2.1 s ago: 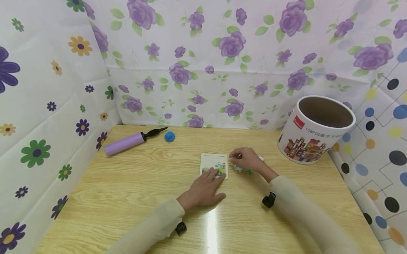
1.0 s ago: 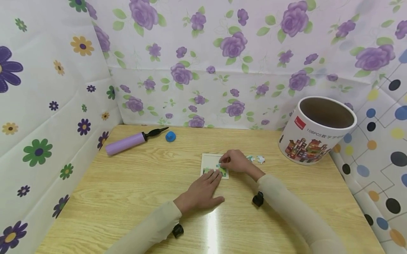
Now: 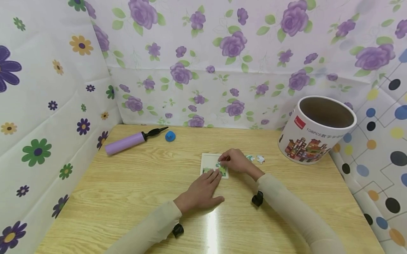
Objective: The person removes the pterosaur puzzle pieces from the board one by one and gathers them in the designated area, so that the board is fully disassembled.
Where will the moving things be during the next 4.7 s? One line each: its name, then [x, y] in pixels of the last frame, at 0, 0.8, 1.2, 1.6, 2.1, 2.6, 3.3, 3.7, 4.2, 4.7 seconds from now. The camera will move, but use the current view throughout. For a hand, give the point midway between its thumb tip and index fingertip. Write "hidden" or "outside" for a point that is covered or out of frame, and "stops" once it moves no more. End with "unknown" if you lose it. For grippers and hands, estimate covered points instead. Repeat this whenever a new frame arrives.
blue and white puzzle piece: [220, 165] [221, 164] [232, 163] [245, 164] [258, 166] [262, 168] stops
right hand: [217, 161] [218, 159] [228, 158] [242, 159] [255, 161] [258, 165] [256, 164] [248, 161] [231, 160] [214, 162]

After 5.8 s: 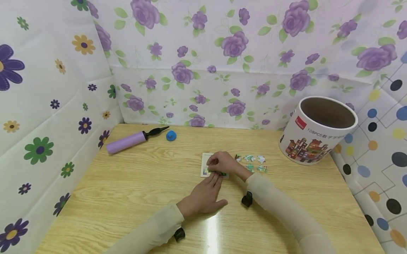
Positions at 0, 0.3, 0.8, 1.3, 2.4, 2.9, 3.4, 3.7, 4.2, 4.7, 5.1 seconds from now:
green puzzle piece with dark purple patch: [207, 171] [207, 170] [217, 164] [233, 169] [240, 179] stops
right hand: [205, 166] [205, 165] [214, 158] [230, 162] [237, 174] [236, 173] [232, 172] [228, 169] [220, 166] [211, 166] [210, 168]

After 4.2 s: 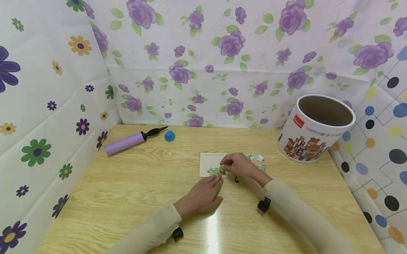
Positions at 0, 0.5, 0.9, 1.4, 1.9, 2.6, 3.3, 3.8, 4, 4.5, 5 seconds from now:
light green puzzle piece: [214, 171] [214, 171] [212, 171] [212, 171] [217, 168] [238, 171] [251, 178] stops
right hand: [218, 165] [210, 166] [209, 168] [209, 168] [214, 162] [235, 165] [247, 172] [246, 174] [246, 174] [241, 169] [224, 166]

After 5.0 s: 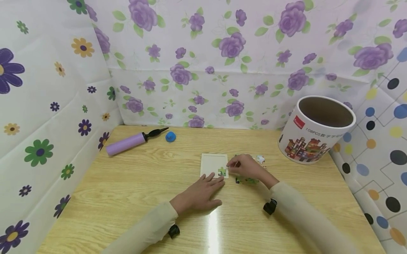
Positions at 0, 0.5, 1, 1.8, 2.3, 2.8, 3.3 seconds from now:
green and yellow corner puzzle piece: [222, 171] [222, 172] [222, 171] [229, 170] [242, 172] [258, 176] [266, 181]
right hand: [225, 167] [219, 167] [218, 168] [226, 164] [239, 165] [255, 169] [262, 173]

